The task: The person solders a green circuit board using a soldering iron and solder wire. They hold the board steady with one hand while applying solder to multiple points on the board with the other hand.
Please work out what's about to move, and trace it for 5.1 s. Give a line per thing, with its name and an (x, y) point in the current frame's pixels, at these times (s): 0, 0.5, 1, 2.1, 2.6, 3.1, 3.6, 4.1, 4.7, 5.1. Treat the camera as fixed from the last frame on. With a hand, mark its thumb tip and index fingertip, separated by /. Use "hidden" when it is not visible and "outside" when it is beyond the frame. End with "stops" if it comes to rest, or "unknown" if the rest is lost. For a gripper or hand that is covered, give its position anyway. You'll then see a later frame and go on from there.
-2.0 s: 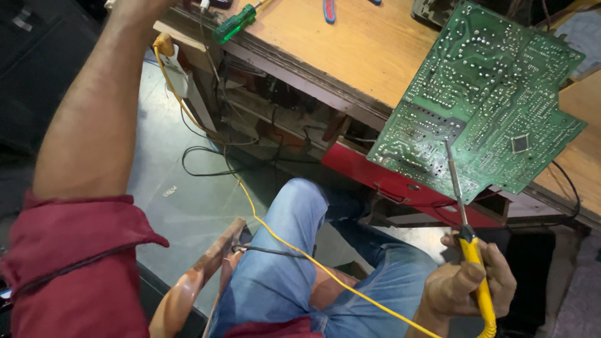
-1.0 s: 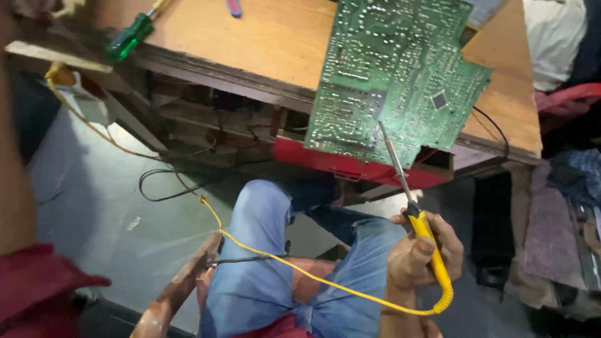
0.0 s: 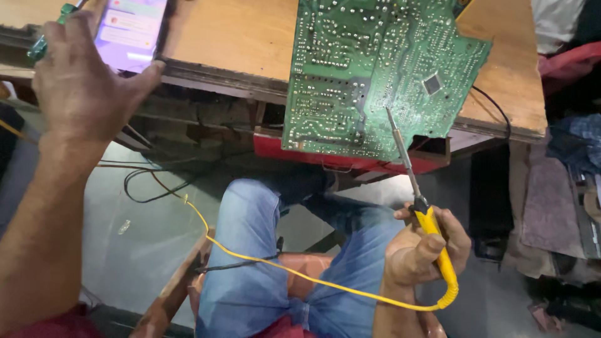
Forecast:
yellow soldering iron: (424, 212) (419, 177) (392, 151) (382, 147) (385, 145) (378, 132) (372, 126) (372, 127) (382, 117) (378, 122)
black smartphone: (131, 33) (126, 21) stops
red and white solder wire spool: hidden (218, 65) (249, 37) (264, 36) (262, 34) (255, 34) (253, 35) (254, 39) stops
left hand: (151, 72)/(82, 28) (244, 56)/(234, 47) outside/(258, 7) (264, 9)/(267, 19) (261, 3)/(275, 12) (279, 17)/(279, 17) (284, 27)/(279, 33) (284, 32)/(278, 34) (287, 32)/(282, 35) (286, 33)/(283, 36)
right hand: (435, 241)/(449, 214) (417, 201)/(439, 183) (395, 166)/(405, 149) (384, 164)/(396, 148) (386, 162)/(398, 146) (379, 149)/(393, 133) (371, 140)/(386, 125) (373, 140)/(386, 124) (388, 130)/(396, 114) (374, 135)/(390, 121)

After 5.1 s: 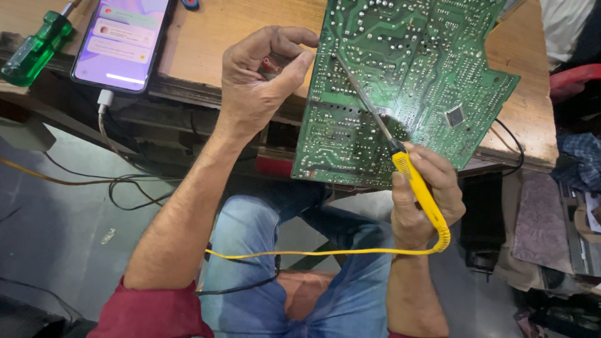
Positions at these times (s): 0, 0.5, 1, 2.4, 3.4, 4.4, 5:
yellow soldering iron: (400, 157) (407, 150) (408, 150) (407, 151) (403, 152) (400, 156) (390, 171)
right hand: (396, 171)/(414, 158) (413, 167)/(421, 148) (414, 165)/(422, 147) (413, 167)/(419, 148) (416, 167)/(415, 148) (406, 170)/(414, 151) (387, 178)/(396, 173)

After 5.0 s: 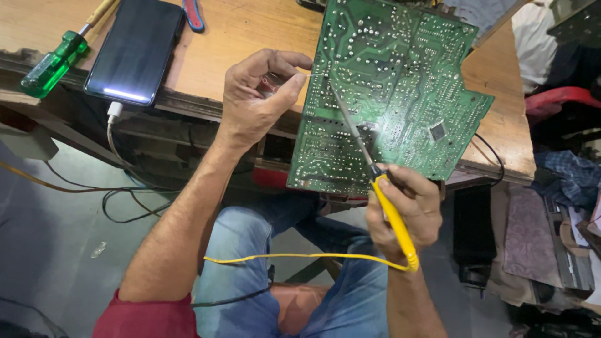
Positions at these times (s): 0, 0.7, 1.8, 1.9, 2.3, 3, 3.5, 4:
yellow soldering iron: (378, 180) (369, 180) (357, 182) (357, 182) (357, 181) (400, 164) (398, 159) (408, 150)
right hand: (376, 186)/(383, 181) (362, 186)/(365, 183) (354, 192)/(349, 187) (353, 192)/(349, 188) (352, 194)/(350, 189) (404, 177)/(409, 160) (409, 172)/(409, 154) (422, 162)/(417, 144)

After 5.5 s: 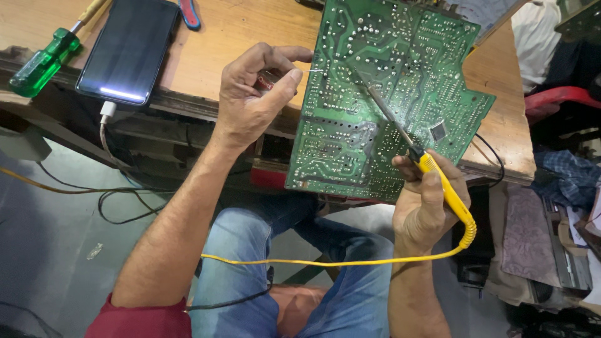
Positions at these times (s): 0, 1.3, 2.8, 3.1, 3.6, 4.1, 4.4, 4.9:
yellow soldering iron: (424, 161) (428, 134) (421, 140) (421, 137) (414, 143) (424, 137) (418, 141) (417, 141)
red and white solder wire spool: (267, 81) (280, 55) (296, 60) stops
left hand: (295, 78)/(289, 79) (308, 47)/(300, 51) (326, 50)/(313, 54) (328, 51)/(314, 56) (328, 52)/(318, 50) stops
right hand: (436, 175)/(433, 154) (441, 147)/(439, 131) (420, 150)/(429, 134) (421, 151)/(432, 132) (413, 157)/(424, 139) (427, 151)/(434, 131) (421, 153)/(426, 135) (421, 155)/(425, 136)

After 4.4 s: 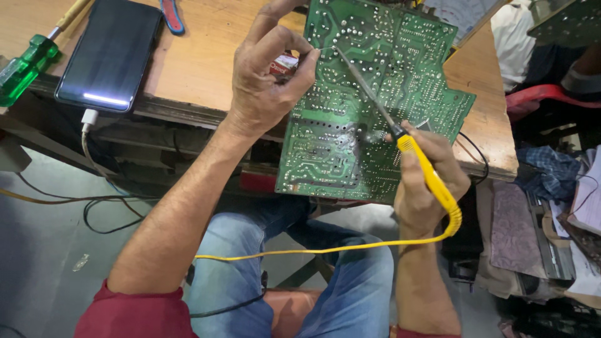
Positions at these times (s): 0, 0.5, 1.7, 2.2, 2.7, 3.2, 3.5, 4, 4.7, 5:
yellow soldering iron: (405, 141) (403, 141) (401, 143) (398, 146) (400, 147) (392, 150) (370, 158) (370, 159) (392, 151) (403, 143)
right hand: (408, 152)/(412, 135) (408, 154)/(411, 136) (404, 154)/(413, 138) (394, 159)/(409, 142) (398, 159)/(412, 142) (391, 162)/(404, 143) (365, 173)/(378, 154) (362, 173)/(374, 154) (388, 165)/(404, 146) (405, 156)/(417, 139)

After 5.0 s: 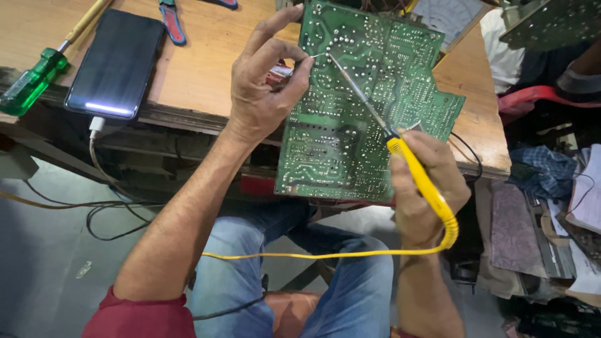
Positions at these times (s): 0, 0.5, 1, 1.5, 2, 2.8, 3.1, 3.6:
yellow soldering iron: (394, 144) (420, 134) (408, 135) (408, 142) (401, 148) (368, 146) (378, 141) (367, 139)
red and white solder wire spool: (279, 74) (279, 76) (279, 75) (251, 65) (252, 68) (258, 65) (261, 57) (262, 60)
left hand: (306, 63)/(300, 62) (307, 63)/(300, 62) (306, 62)/(302, 59) (277, 43)/(270, 48) (276, 51)/(267, 56) (283, 49)/(277, 53) (289, 39)/(277, 46) (289, 44)/(277, 50)
right hand: (397, 156)/(407, 140) (429, 148)/(427, 129) (416, 148)/(417, 129) (417, 155)/(416, 136) (409, 161)/(411, 141) (364, 159)/(380, 145) (371, 155)/(382, 143) (360, 155)/(371, 142)

